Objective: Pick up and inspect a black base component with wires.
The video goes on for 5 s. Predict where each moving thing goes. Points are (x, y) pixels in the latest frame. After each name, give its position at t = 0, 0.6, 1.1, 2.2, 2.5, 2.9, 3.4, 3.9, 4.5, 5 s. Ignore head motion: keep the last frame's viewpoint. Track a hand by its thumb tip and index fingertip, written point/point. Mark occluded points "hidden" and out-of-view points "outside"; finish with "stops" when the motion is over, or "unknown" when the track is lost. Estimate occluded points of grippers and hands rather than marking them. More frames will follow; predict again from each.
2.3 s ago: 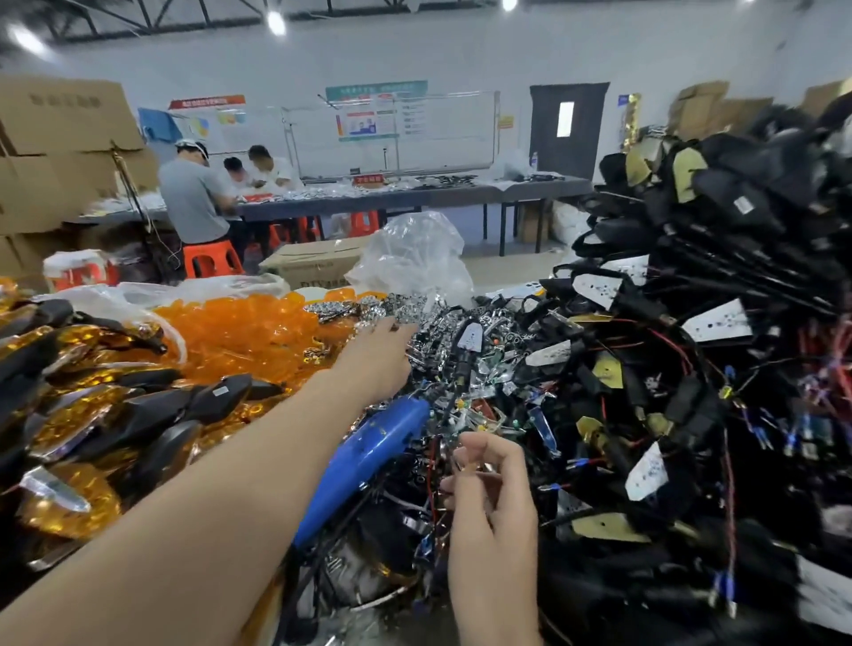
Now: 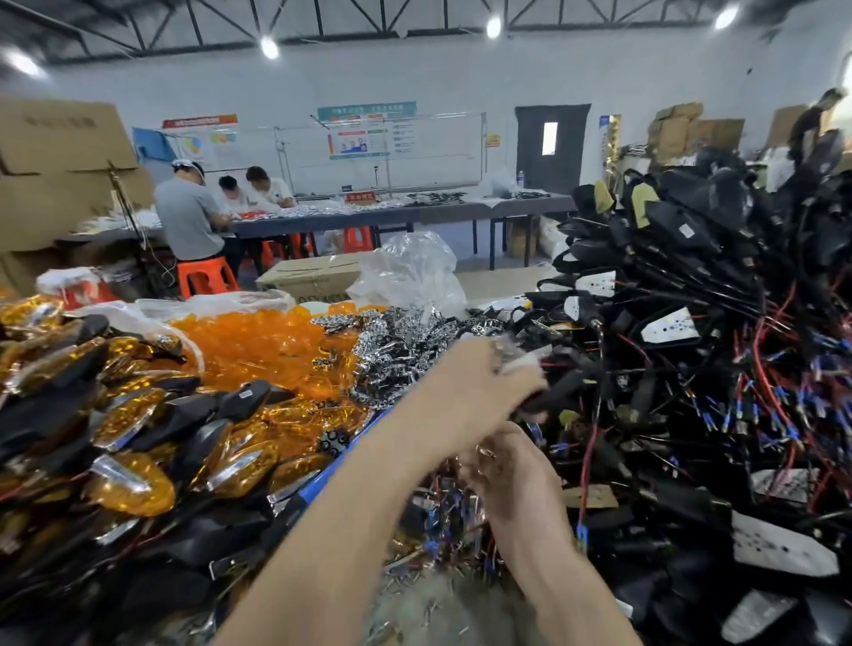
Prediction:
black lamp base with white board and wires: hidden (380, 472) (316, 415) (422, 523) (421, 523) (398, 513) (397, 525) (393, 527) (407, 535) (412, 539)
silver LED reflector board: hidden (327, 490) (230, 475) (369, 552) (362, 551) (324, 543) (325, 545) (325, 546) (333, 551) (349, 555)

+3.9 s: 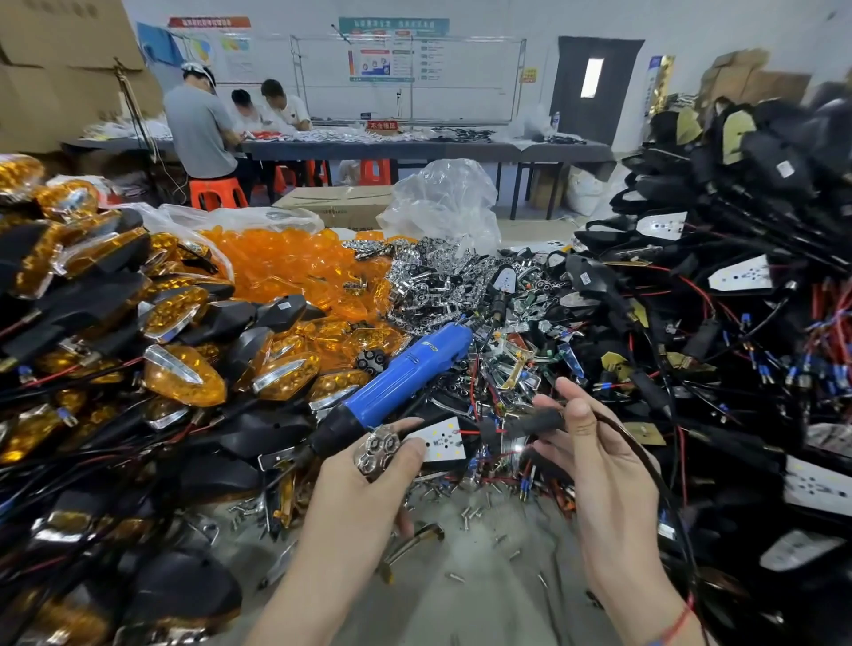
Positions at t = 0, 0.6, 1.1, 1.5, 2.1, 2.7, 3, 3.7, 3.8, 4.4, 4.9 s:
black lamp base with white board and wires: (443, 441) (456, 450) (461, 454) (456, 449) (457, 445) (465, 450) (459, 446) (455, 435) (452, 435) (458, 439) (459, 441)
silver LED reflector board: (377, 452) (387, 456) (398, 462) (389, 455) (389, 453) (392, 456) (388, 455) (372, 449) (372, 449) (386, 456) (389, 455)
left hand: (414, 439)/(427, 419) (431, 443)/(440, 418) (436, 453)/(448, 437) (430, 447)/(442, 430) (432, 446)/(443, 435) (437, 451)/(452, 443) (431, 443)/(441, 432) (416, 437)/(432, 421) (414, 437)/(439, 421) (422, 436)/(441, 426) (421, 442)/(446, 428)
right hand: (581, 399)/(560, 381) (576, 397)/(556, 400) (554, 402)/(543, 400) (604, 399)/(569, 406) (569, 401)/(548, 405) (578, 403)/(555, 421) (543, 408)/(511, 409) (544, 410)/(516, 405) (545, 409)/(513, 404) (480, 439)/(500, 407) (479, 444)/(492, 415)

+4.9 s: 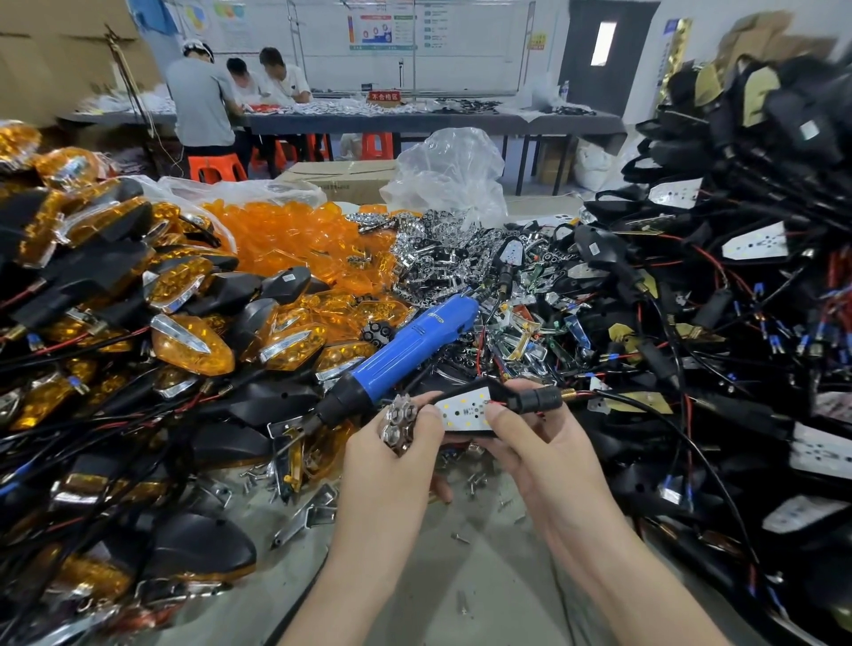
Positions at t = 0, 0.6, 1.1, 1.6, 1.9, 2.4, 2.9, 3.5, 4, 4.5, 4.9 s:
black lamp base with white board and wires: (467, 409) (478, 407) (483, 407) (471, 417) (468, 414) (482, 413) stops
silver LED reflector board: (398, 422) (417, 428) (404, 413) (397, 401) (402, 408) (466, 417) (471, 422) (458, 425) stops
left hand: (429, 409)/(454, 396) (444, 407)/(446, 394) (435, 399)/(430, 375) (440, 400)/(408, 351) (442, 405)/(411, 369) (475, 441)/(478, 379) (477, 444)/(487, 379) (464, 445)/(481, 391) (473, 443)/(482, 380) (462, 449)/(482, 391) (469, 444)/(478, 387)
right hand: (487, 411)/(500, 384) (486, 409)/(505, 394) (493, 409)/(518, 391) (549, 382)/(501, 389) (540, 382)/(494, 381) (536, 382)/(495, 392) (534, 382)/(488, 391) (527, 387)/(486, 402) (536, 383)/(493, 396) (525, 389)/(489, 399) (538, 390)/(495, 398)

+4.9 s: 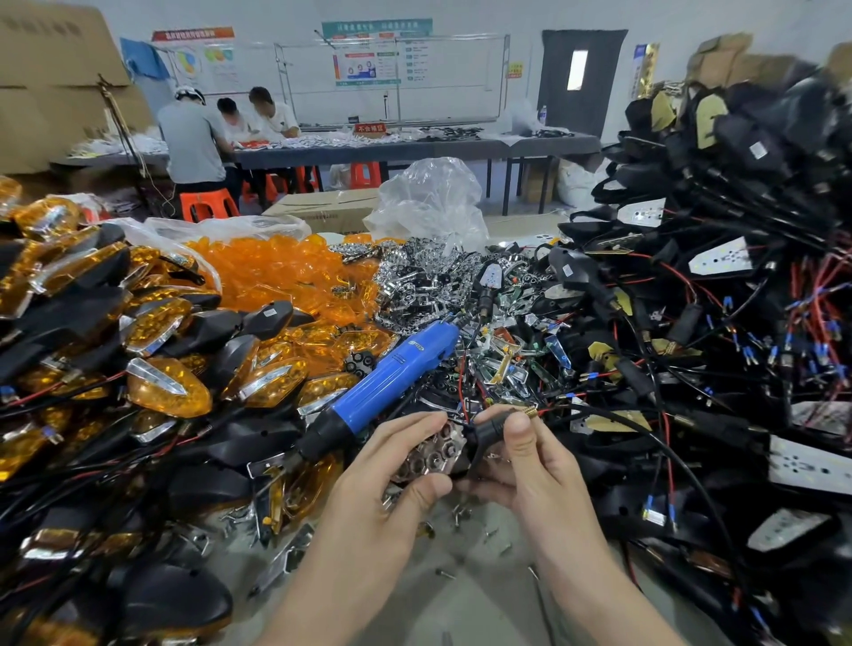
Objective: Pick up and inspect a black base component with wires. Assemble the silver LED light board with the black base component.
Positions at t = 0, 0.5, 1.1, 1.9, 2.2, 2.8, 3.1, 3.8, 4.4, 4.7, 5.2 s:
black lamp base with white board and wires: (462, 446) (464, 446) (462, 450) (437, 424) (376, 306) (506, 342) (541, 427) (561, 429) stops
silver LED reflector board: (433, 454) (438, 454) (445, 462) (423, 425) (365, 293) (509, 335) (541, 419) (567, 422) stops
left hand: (446, 475)/(452, 416) (447, 478)/(455, 418) (465, 488)/(464, 415) (423, 426)/(410, 394) (360, 262)/(332, 230) (548, 273)/(572, 252) (522, 410)/(503, 346) (498, 518)/(500, 514) (490, 511)/(496, 512) (495, 521)/(492, 530) (504, 514)/(491, 535)
right hand: (511, 416)/(471, 426) (501, 416)/(464, 425) (456, 442)/(463, 429) (463, 415)/(462, 396) (371, 402)/(341, 434) (546, 218)/(475, 223) (539, 366)/(515, 364) (579, 372)/(564, 378) (580, 381)/(567, 380) (579, 381)/(565, 379) (574, 381)/(560, 377)

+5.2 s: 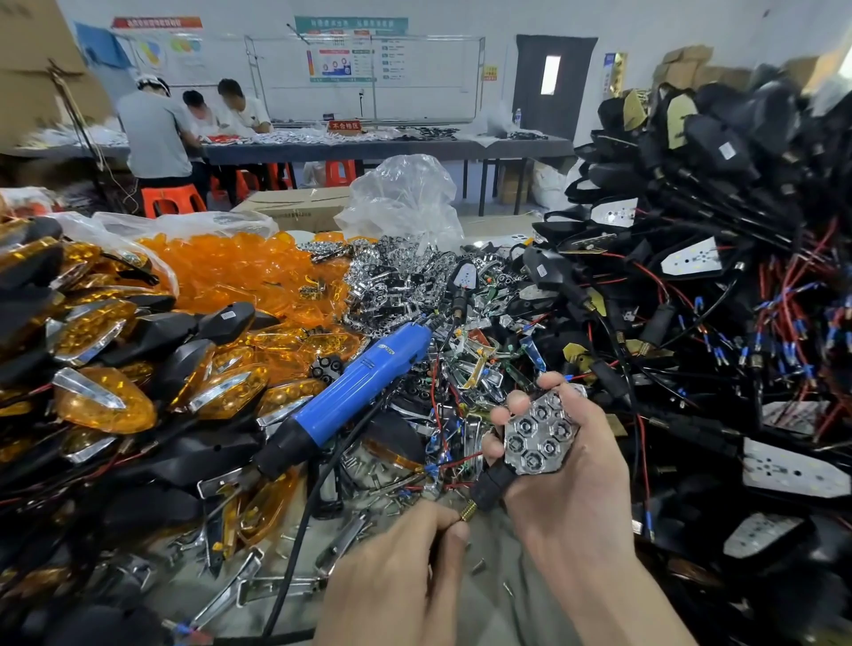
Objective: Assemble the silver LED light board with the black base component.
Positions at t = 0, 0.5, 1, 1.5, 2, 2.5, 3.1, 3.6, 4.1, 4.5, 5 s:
black lamp base with white board and wires: (537, 438) (546, 438) (541, 441) (541, 435) (501, 453) (476, 470) (470, 472) (471, 474) (464, 479) (452, 486) (456, 485)
silver LED reflector board: (542, 432) (550, 433) (545, 434) (545, 430) (502, 448) (476, 464) (470, 467) (470, 468) (460, 474) (450, 482) (455, 481)
left hand: (476, 531)/(462, 554) (476, 542)/(489, 540) (470, 533)/(482, 533) (472, 539)/(487, 535) (474, 527)/(475, 464) (462, 488)/(468, 498) (457, 488)/(468, 497) (454, 481)/(468, 500) (439, 480)/(461, 473) (442, 488)/(463, 440) (446, 496)/(457, 455)
right hand: (548, 386)/(534, 383) (559, 386)/(545, 384) (553, 387)/(538, 384) (537, 383)/(528, 384) (490, 404)/(486, 405) (452, 424)/(450, 433) (453, 419)/(437, 437) (451, 422)/(437, 442) (476, 414)/(437, 432) (471, 419)/(419, 436) (454, 424)/(426, 462)

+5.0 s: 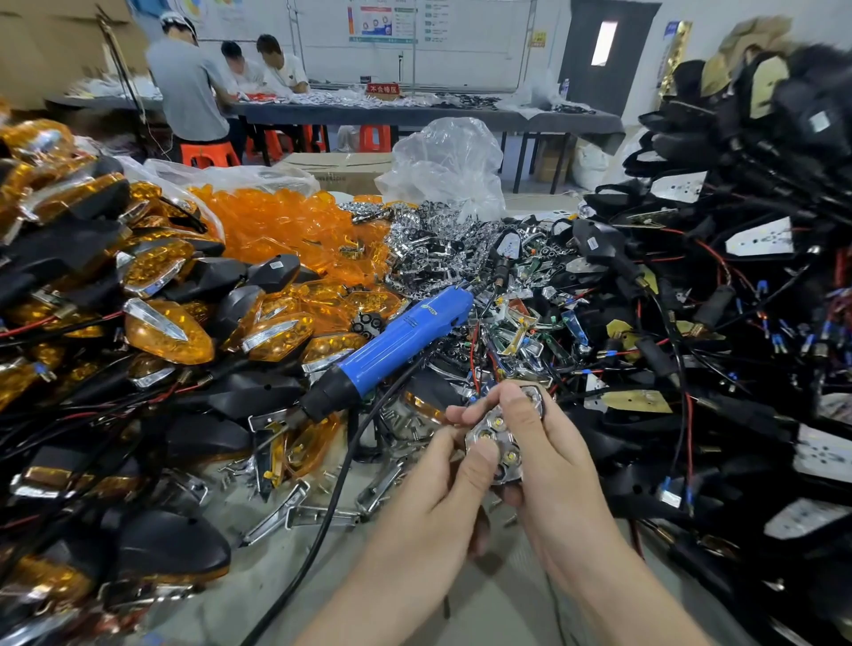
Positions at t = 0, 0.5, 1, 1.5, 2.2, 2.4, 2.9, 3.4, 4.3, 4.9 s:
black lamp base with white board and wires: (503, 438) (491, 440) (482, 445) (485, 447) (530, 500) (531, 506) (547, 510) (549, 515) (515, 426) (522, 408)
silver LED reflector board: (503, 434) (491, 436) (482, 441) (485, 443) (531, 490) (532, 497) (548, 503) (549, 510) (517, 420) (522, 402)
left hand: (496, 445)/(507, 410) (493, 449)/(491, 408) (498, 460)/(496, 407) (474, 443)/(491, 404) (520, 492)/(535, 492) (528, 495)/(542, 493) (538, 504)/(556, 491) (539, 502)/(565, 487) (338, 285)/(354, 269) (345, 262)/(337, 250)
right hand: (504, 381)/(473, 415) (491, 392)/(466, 409) (480, 387)/(458, 411) (482, 397)/(457, 420) (532, 385)/(549, 450) (530, 386)/(553, 452) (547, 385)/(578, 461) (545, 392)/(582, 465) (513, 370)/(508, 366) (538, 370)/(513, 358)

